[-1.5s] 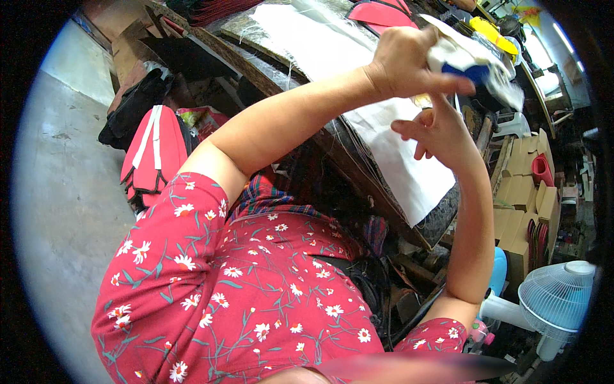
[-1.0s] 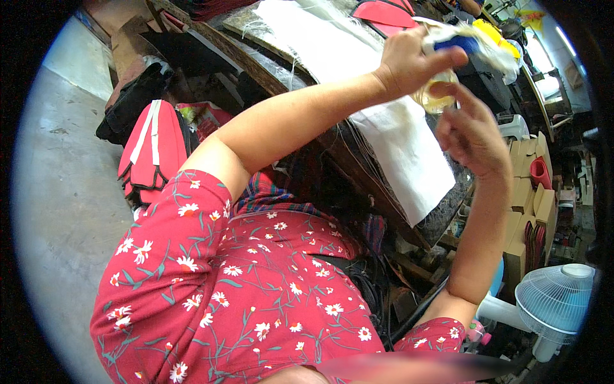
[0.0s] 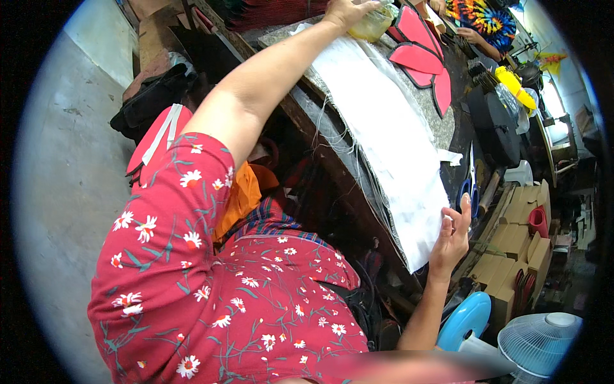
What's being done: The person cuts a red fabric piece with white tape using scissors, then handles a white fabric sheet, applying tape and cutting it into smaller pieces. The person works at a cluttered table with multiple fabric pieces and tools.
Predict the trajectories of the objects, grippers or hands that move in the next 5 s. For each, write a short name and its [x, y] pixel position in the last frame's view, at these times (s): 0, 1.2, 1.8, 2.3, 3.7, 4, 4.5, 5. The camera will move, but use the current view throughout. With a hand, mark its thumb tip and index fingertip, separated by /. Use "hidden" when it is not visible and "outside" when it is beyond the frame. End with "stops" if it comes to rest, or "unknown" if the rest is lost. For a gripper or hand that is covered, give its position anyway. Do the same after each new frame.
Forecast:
left hand: [378, 1]/outside [400, 158]/[414, 131] [403, 146]/[409, 118] stops
right hand: [447, 216]/[465, 196] [479, 247]/[484, 225] [427, 242]/[451, 227] [434, 238]/[447, 213] [430, 207]/[449, 183] [426, 211]/[440, 185] [410, 229]/[421, 196] [488, 250]/[450, 226]

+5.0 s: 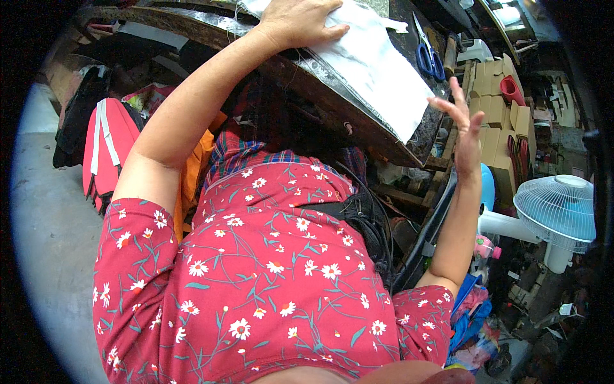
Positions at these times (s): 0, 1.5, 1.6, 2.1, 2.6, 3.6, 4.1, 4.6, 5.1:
white fabric sheet: [366, 52] [366, 52] [366, 52] [369, 48] [380, 63] [370, 63] stops
left hand: [341, 26]/[334, 4] [340, 26]/[336, 3] [341, 26]/[339, 0] [351, 29]/[358, 2] [354, 53]/[364, 38] [352, 50]/[358, 39] stops
right hand: [482, 114]/[427, 98] [477, 133]/[422, 117] [481, 114]/[444, 94] [442, 98]/[453, 80] [462, 113]/[469, 99] [391, 136]/[389, 99] [453, 130]/[402, 108] [383, 91]/[407, 60] [412, 90]/[430, 81]

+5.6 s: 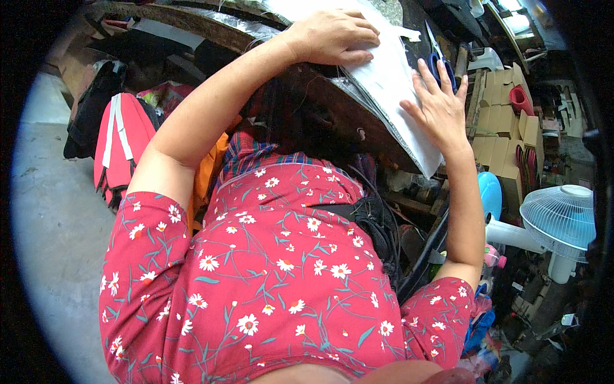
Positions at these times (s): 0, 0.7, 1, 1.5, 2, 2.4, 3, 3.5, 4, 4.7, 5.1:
white fabric sheet: [386, 70] [385, 62] [390, 64] [391, 61] [392, 61] [374, 50] [376, 43] [376, 43] [376, 43] [378, 53] [381, 49]
left hand: [371, 58]/[376, 41] [361, 46]/[360, 27] [360, 46]/[359, 26] [360, 47]/[360, 28] [362, 44]/[365, 24] [366, 52]/[364, 32] outside outside outside [353, 20]/[345, 12] [351, 18]/[344, 13]
right hand: [397, 102]/[420, 73] [404, 136]/[416, 106] [446, 148]/[456, 133] [446, 118]/[456, 108] [436, 68]/[454, 48] [443, 57]/[455, 36] [426, 54]/[435, 18] outside [486, 27]/[465, 14] [390, 95]/[408, 65] [416, 113]/[397, 101]

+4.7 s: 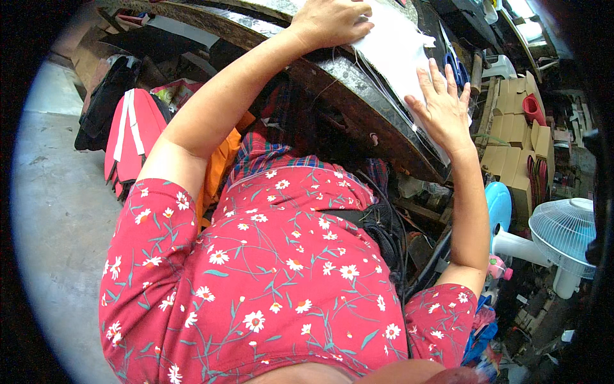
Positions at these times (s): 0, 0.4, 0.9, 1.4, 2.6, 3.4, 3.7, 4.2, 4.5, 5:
white fabric sheet: [393, 58] [397, 54] [398, 53] [400, 53] [401, 61] [398, 60] [398, 60] [398, 60] [398, 60] [405, 69]
left hand: [369, 24]/[361, 15] [367, 22]/[360, 16] [367, 22]/[360, 15] [369, 23]/[363, 16] [366, 23]/[367, 14] outside [402, 4]/outside outside [402, 32]/[418, 10] [391, 53]/[386, 44]
right hand: [405, 101]/[423, 71] [430, 121]/[411, 108] [442, 140]/[418, 125] [487, 121]/[472, 116] [494, 122]/[489, 114] [442, 39]/[447, 4] [390, 22]/[397, 1] [486, 47]/[472, 41] [444, 82]/[433, 70] [426, 114]/[419, 93]

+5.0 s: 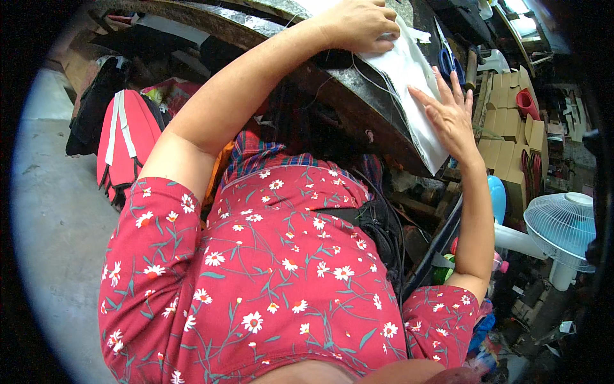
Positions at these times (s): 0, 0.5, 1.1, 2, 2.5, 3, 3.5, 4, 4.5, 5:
left hand: [385, 49]/[379, 40] [392, 58]/[403, 46] [389, 47]/[403, 44] [378, 81]/[403, 44] [382, 81]/[404, 43] [392, 75]/[403, 41] [392, 75]/[403, 41] [392, 76]/[403, 45] [389, 75]/[403, 42] [385, 74]/[404, 41]
right hand: [420, 110]/[413, 89] [415, 95]/[417, 75] [429, 83]/[431, 77] [426, 81]/[430, 74] [436, 101]/[427, 99] [433, 73]/[431, 53] [439, 76]/[441, 53] [445, 76]/[443, 56] [414, 151]/[421, 116] [409, 127]/[415, 104]

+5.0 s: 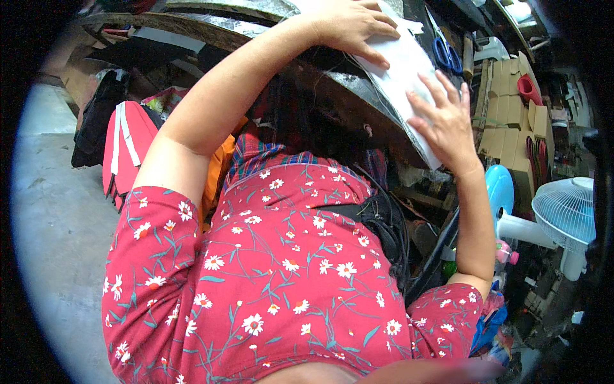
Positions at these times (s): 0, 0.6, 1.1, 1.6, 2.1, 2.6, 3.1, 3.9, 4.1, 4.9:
blue jar lid with white cloth liner: hidden outside outside outside outside outside outside [378, 24] [425, 86] [394, 32]
white fabric sheet: [395, 61] [368, 39] stops
left hand: [380, 67]/[397, 32] [399, 28]/[403, 0] outside outside outside outside outside [391, 25]/[396, 25] [411, 137]/[427, 48] [395, 70]/[384, 13]
right hand: [408, 120]/[412, 95] [438, 68]/[437, 44] [360, 41]/[359, 5] outside outside outside [414, 1]/outside outside [439, 6]/outside [417, 14]/outside

